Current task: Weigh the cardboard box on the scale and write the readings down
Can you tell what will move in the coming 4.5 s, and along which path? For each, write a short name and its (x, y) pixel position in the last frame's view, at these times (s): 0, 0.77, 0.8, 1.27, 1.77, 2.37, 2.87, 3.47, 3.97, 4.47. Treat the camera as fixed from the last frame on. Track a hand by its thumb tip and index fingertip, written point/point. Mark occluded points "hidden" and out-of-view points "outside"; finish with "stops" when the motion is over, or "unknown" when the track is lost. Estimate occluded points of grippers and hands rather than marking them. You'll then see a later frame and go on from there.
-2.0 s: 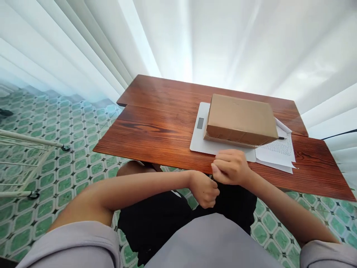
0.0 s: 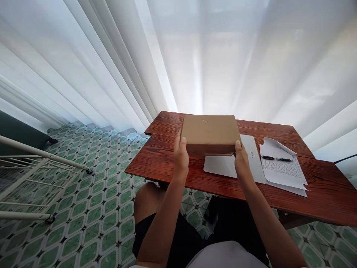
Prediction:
brown cardboard box: (210, 134) (177, 145) (177, 145) (175, 147) (170, 146) stops
black pen: (277, 159) (277, 159) (277, 159) (277, 159) (277, 159) (277, 159) (277, 159) (282, 153) (295, 166) (294, 168)
left hand: (183, 137)/(181, 129) (150, 151)/(147, 142) (150, 151)/(147, 142) (150, 153)/(147, 144) (155, 148)/(145, 134) (274, 182)/(283, 179) (295, 198)/(298, 192) (290, 203)/(297, 198) (292, 201)/(294, 196) (292, 201)/(294, 196)
right hand: (238, 141)/(233, 136) (195, 146)/(196, 140) (195, 146)/(196, 140) (194, 148)/(195, 140) (201, 151)/(207, 139) (268, 151)/(263, 148) (277, 158)/(274, 154) (285, 155)/(284, 158) (272, 163)/(279, 168) (269, 162)/(276, 169)

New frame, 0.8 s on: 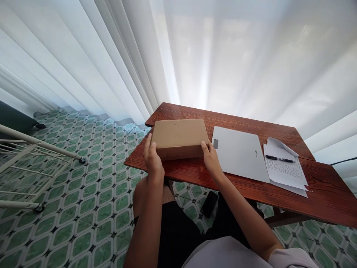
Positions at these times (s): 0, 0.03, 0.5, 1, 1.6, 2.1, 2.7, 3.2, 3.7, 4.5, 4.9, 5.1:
black pen: (280, 159) (280, 159) (280, 159) (280, 159) (280, 159) (280, 159) (287, 154) (300, 167) stops
left hand: (154, 144)/(149, 134) (154, 144)/(150, 134) (154, 145)/(149, 136) (161, 141)/(151, 124) (283, 182)/(293, 180) (298, 198)/(301, 192) (292, 203)/(299, 198) (294, 201)/(296, 196) stops
right hand: (203, 141)/(201, 135) (203, 141)/(201, 135) (201, 143)/(201, 135) (209, 147)/(213, 135) (275, 151)/(268, 147) (280, 158)/(277, 154) (289, 156)/(287, 159) (276, 163)/(283, 168) stops

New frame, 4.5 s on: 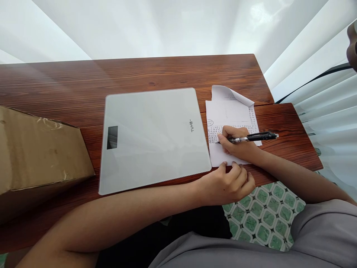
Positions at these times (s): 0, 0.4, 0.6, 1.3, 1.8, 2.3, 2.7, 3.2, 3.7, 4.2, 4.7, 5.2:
black pen: (249, 138) (251, 138) (249, 137) (251, 136) (263, 113) (243, 107) (237, 103) (233, 106) (225, 108) (237, 112) stops
left hand: (243, 184)/(246, 175) (244, 183)/(245, 175) (243, 183)/(245, 175) (243, 183)/(245, 175) (242, 182)/(244, 175) (241, 182)/(244, 175) (241, 185)/(243, 179) (188, 212)/(191, 207) (77, 238)/(72, 230) outside outside outside
right hand: (218, 135)/(228, 142) (219, 134)/(229, 142) (219, 134)/(228, 142) (220, 133)/(231, 142) (249, 103)/(252, 98) (251, 110)/(250, 102) (247, 112)/(249, 102) (248, 102)/(246, 106) (223, 106)/(217, 113) (57, 187)/(74, 158) outside/(56, 131) outside/(14, 143)

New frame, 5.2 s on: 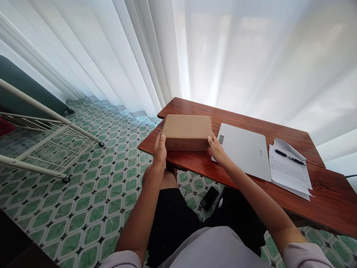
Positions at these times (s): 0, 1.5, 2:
brown cardboard box: (187, 132) (248, 129) (255, 138)
left hand: (162, 135)/(164, 130) (225, 127)/(227, 122) (233, 133)/(233, 127)
right hand: (208, 135)/(208, 126) (278, 142)/(276, 129) (283, 149)/(279, 139)

